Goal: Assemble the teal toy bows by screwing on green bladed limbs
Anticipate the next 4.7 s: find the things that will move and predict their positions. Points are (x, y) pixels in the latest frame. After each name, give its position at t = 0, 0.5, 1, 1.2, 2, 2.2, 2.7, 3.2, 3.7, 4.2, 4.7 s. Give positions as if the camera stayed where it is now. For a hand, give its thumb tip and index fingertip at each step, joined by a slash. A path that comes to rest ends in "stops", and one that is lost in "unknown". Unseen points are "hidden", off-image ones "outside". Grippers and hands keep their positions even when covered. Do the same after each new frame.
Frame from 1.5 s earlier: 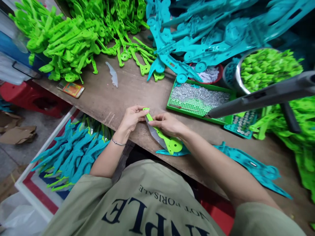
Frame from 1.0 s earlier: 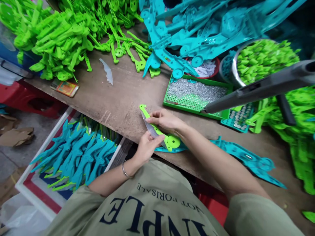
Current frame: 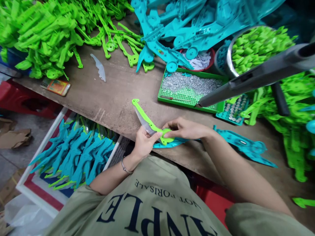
teal toy bow body: (216, 133) (215, 132) (216, 130) (216, 130) (209, 137) (205, 136) (210, 125) (201, 126) (201, 124) (198, 124) (205, 126)
green limb with clear blade: (149, 123) (150, 121) (155, 117) (157, 115) (164, 112) (163, 112) (150, 120) (152, 118) (153, 114) stops
gray electric screwdriver: (256, 77) (256, 77) (256, 77) (256, 77) (256, 77) (256, 77) (256, 77) (247, 84) (252, 66) (234, 68) (259, 73)
left hand: (165, 133)/(156, 128) (170, 141)/(158, 128) (162, 131)/(166, 127) (161, 138)/(168, 126) (173, 153)/(176, 128) (172, 151)/(176, 127) (161, 134)/(163, 132) (162, 137)/(158, 130) (165, 141)/(164, 121) (166, 140)/(166, 120) (168, 140)/(167, 121)
right hand: (162, 137)/(161, 135) (163, 136)/(161, 133) (164, 117)/(171, 128) (165, 112)/(174, 124) (177, 112)/(184, 126) (176, 112)/(180, 125) (160, 124)/(166, 127) (199, 97)/(236, 88) (205, 67)/(214, 65) (198, 67)/(206, 66) (206, 74)/(216, 67)

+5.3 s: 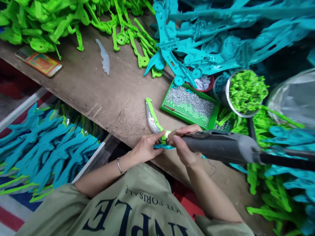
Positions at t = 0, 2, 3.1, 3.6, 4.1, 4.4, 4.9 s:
teal toy bow body: (166, 147) (204, 144) (193, 140) (207, 140) (206, 140) (206, 140) (214, 147)
green limb with clear blade: (155, 121) (154, 121) (156, 120) (156, 120) (153, 121) (153, 121) (164, 121)
gray electric screwdriver: (217, 146) (201, 115) (234, 93) (222, 80) (176, 79) (164, 75) (211, 67)
right hand: (173, 137)/(178, 133) (163, 115)/(166, 114) (201, 89)/(207, 90) (179, 80)/(181, 78) (148, 82)/(154, 82) (141, 88)/(145, 89) (174, 68)/(184, 66)

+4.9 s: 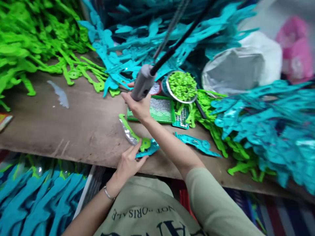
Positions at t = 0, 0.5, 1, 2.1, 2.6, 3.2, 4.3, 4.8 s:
teal toy bow body: (178, 138) (153, 142) (147, 137) (142, 138) (137, 141) (137, 141) (137, 141) (131, 142)
green limb with clear blade: (131, 133) (103, 133) (107, 129) (102, 129) stops
gray electric screwdriver: (143, 84) (143, 99) (168, 95) stops
green limb half with round pivot: hidden hidden hidden (248, 170) (196, 142) (186, 141) (180, 143) (180, 143)
thin red and blue wire: hidden hidden hidden (183, 168) (183, 168) (183, 168) (156, 172) (168, 174)
left hand: (146, 153)/(144, 140) (116, 155)/(110, 139) (132, 139)/(134, 120) (128, 141)/(133, 133) (124, 142)/(128, 134) (124, 142)/(128, 134) (124, 142)/(128, 133) (116, 141)/(121, 134)
right hand: (118, 92)/(126, 87) (135, 111)/(140, 96) (165, 118)/(172, 100) (242, 163)/(249, 153) (206, 130)/(201, 133) (188, 129)/(192, 135) (177, 190)/(174, 189) (175, 195)/(172, 202)

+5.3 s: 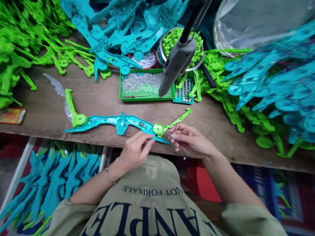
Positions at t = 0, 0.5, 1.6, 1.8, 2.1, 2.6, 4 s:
green limb half with round pivot: (172, 124) (172, 124) (168, 129) (167, 130) (166, 130) (167, 129) (174, 124)
thin red and blue wire: (176, 139) (167, 116) (158, 104) (159, 104) (158, 105) stops
left hand: (151, 141)/(154, 139) (169, 135)/(169, 138) (166, 144)/(165, 132) (165, 144)/(167, 133) (165, 144)/(168, 135) (165, 143)/(169, 130) (167, 146)/(168, 131)
right hand: (170, 136)/(170, 134) (171, 136)/(166, 128) (167, 125)/(164, 117) (166, 126)/(163, 118) (165, 126)/(161, 118) (171, 122)/(166, 118) (180, 126)/(176, 127)

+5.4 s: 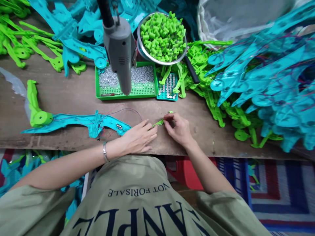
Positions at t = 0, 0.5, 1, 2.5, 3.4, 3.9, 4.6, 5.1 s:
green limb half with round pivot: (158, 123) (159, 123) (159, 122) (159, 123) (160, 122) (151, 130) (149, 130) (146, 132)
thin red and blue wire: (129, 109) (129, 108) (129, 109) (128, 109) (128, 109) (121, 111) (112, 142) (108, 139)
left hand: (152, 149)/(154, 136) (152, 149)/(154, 136) (152, 149)/(153, 136) (152, 149)/(153, 136) (151, 149)/(152, 137) (146, 127)/(146, 124) (144, 138)/(145, 138) (138, 130)/(137, 133)
right hand: (166, 121)/(164, 120) (167, 121)/(166, 118) (167, 121)/(169, 117) (167, 123)/(164, 123) (169, 121)/(171, 119) (156, 128)/(154, 126) (151, 128)/(150, 129) (151, 128)/(146, 129)

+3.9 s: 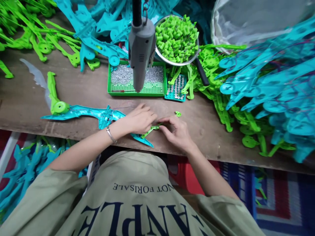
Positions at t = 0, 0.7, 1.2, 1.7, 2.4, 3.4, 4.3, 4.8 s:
green limb half with round pivot: (157, 127) (155, 128) (151, 129) (152, 129) (150, 129) (149, 130) (165, 123) (165, 123)
thin red and blue wire: (129, 107) (118, 135) (115, 132) (117, 130) (136, 128) (138, 127) hidden hidden
left hand: (152, 124)/(152, 121) (149, 134)/(149, 134) (144, 126)/(142, 129) (144, 128)/(144, 131) (137, 132)/(136, 134) (135, 126)/(135, 129) (128, 124)/(130, 125) (131, 123)/(131, 121)
right hand: (161, 125)/(160, 124) (156, 125)/(155, 126) (156, 126)/(152, 126) (156, 126)/(148, 127) (157, 127)/(144, 131) (155, 130)/(144, 130) (141, 132)/(134, 130) (140, 132)/(133, 130)

